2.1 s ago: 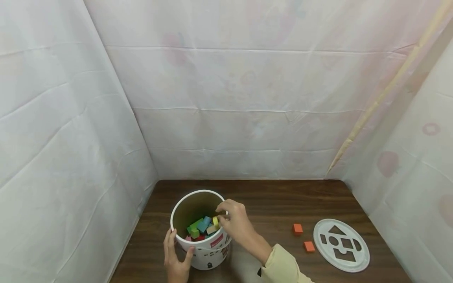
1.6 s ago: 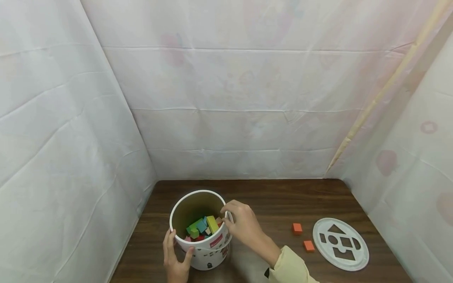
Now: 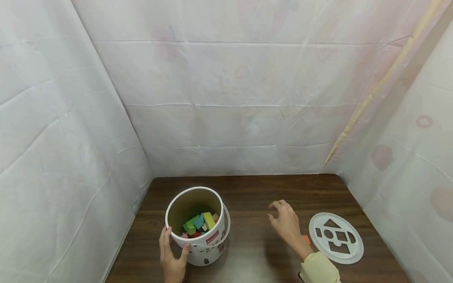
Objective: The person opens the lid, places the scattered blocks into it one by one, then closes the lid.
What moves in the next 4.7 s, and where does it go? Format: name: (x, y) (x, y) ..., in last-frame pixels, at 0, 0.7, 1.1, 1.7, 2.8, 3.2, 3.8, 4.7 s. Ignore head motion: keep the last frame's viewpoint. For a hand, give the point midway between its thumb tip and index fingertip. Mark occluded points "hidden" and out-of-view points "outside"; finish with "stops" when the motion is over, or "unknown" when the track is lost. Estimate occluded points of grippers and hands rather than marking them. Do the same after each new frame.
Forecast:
orange cube block: hidden hidden (292, 221) (291, 223) (285, 219) (282, 218) (281, 214) (268, 205)
right hand: (269, 215) (287, 216) (294, 223) (292, 225) (283, 222) (279, 221) (277, 217) (264, 209)

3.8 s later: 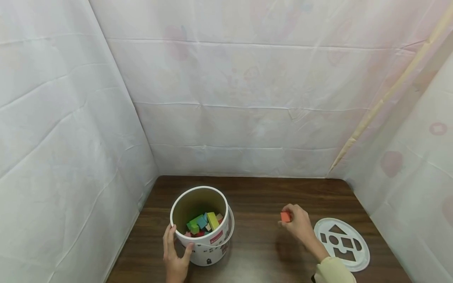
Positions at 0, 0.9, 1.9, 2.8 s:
orange cube block: (286, 217) (274, 207) (246, 203) (221, 206)
right hand: (281, 220) (269, 212) (238, 208) (213, 209)

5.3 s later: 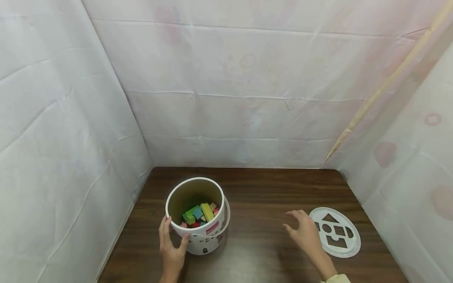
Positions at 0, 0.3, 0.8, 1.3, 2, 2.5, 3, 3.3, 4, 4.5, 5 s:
orange cube block: (302, 233) (302, 233) (302, 233) (302, 233) (301, 234) (302, 235) (302, 240) (298, 241) (291, 231) (281, 218) (267, 210)
right hand: (285, 222) (295, 227) (302, 235) (301, 237) (302, 237) (301, 239) (301, 244) (297, 244) (290, 232) (279, 219) (264, 212)

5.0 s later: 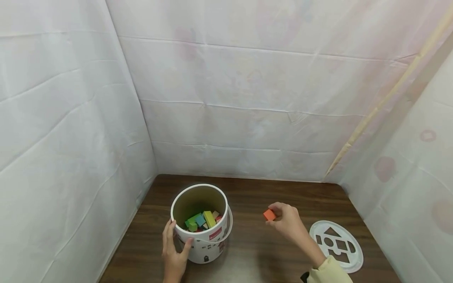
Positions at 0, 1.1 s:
orange cube block: (270, 215) (220, 212)
right hand: (267, 218) (220, 206)

